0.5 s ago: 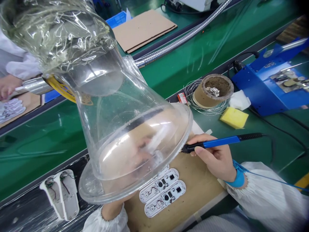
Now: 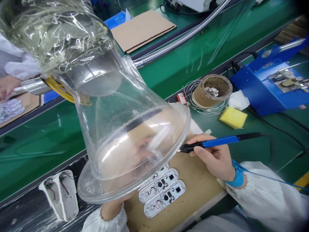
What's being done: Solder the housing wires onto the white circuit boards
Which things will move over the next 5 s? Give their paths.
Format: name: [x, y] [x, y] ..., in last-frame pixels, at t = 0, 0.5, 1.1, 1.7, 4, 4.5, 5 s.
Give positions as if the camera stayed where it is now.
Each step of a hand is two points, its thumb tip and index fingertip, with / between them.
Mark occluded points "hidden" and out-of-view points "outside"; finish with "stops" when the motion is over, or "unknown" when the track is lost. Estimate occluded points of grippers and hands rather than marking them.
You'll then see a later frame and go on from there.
blue soldering iron: [215, 142] [214, 143] [211, 145] [210, 146] [208, 151] [208, 151] [213, 149]
left hand: [151, 163]/[155, 159] [153, 159]/[155, 165] [153, 157]/[156, 162] [153, 157]/[155, 162] [153, 159]/[157, 159] unknown
right hand: [192, 146]/[188, 145] [190, 147]/[187, 146] [189, 150]/[185, 148] [188, 150]/[184, 148] [188, 154]/[185, 151] [188, 154]/[184, 151] [192, 151]/[188, 149]

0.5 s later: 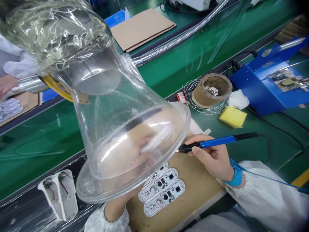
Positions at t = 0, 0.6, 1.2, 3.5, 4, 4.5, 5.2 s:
blue soldering iron: [213, 142] [211, 145] [210, 145] [208, 150] [208, 151] [212, 149] [215, 148]
white plastic housing with wires: [156, 140] [157, 141] [158, 140] [156, 142] hidden hidden [5, 162]
right hand: [190, 147]/[187, 145] [188, 149]/[185, 147] [188, 149]/[184, 148] [188, 153]/[185, 150] [188, 153]/[184, 150] [192, 150]/[188, 148] [193, 149]/[189, 147]

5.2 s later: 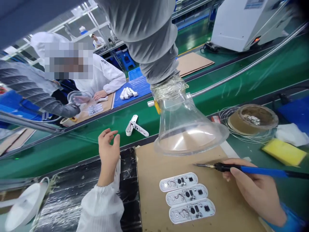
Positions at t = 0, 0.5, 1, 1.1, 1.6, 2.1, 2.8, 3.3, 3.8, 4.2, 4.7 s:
blue soldering iron: [256, 171] [246, 170] [252, 165] [248, 161] [238, 161] [243, 162] [281, 182] [264, 181] [261, 180] stops
white plastic housing with wires: [117, 174] [117, 173] [160, 153] [176, 156] [203, 163] [204, 162] [188, 160] stops
left hand: [119, 135]/[119, 133] [118, 158]/[121, 158] [148, 153]/[150, 157] [161, 155]/[163, 157] [196, 163]/[201, 166] [195, 163]/[196, 169] [186, 172]/[190, 176] stops
right hand: [228, 165]/[224, 163] [231, 169]/[226, 163] [228, 153]/[224, 142] [225, 150]/[222, 139] [217, 153]/[211, 141] [221, 153]/[216, 142] [252, 176]/[244, 168] [233, 176]/[228, 173] [231, 175]/[226, 172] [232, 176]/[227, 172] [230, 175]/[225, 170]

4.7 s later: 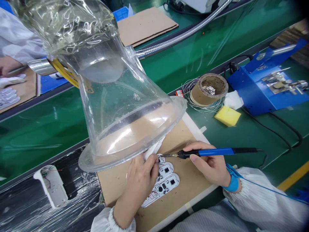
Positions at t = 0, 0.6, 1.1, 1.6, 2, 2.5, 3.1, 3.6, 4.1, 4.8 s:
blue soldering iron: [211, 153] [213, 152] [216, 151] [217, 150] [216, 150] [208, 149] [204, 149] stops
white plastic housing with wires: [154, 146] [154, 147] [147, 148] [145, 150] [145, 150] hidden hidden hidden hidden hidden
left hand: [153, 160]/[156, 161] [153, 160]/[156, 162] [149, 157]/[152, 158] [148, 163]/[152, 156] [148, 160]/[152, 159] [148, 159]/[152, 158] [147, 158]/[152, 160] stops
right hand: [189, 153]/[185, 151] [191, 153]/[187, 151] [192, 151]/[188, 149] [193, 149]/[188, 147] [193, 150]/[189, 148] [186, 150]/[182, 148] [183, 151]/[179, 149] stops

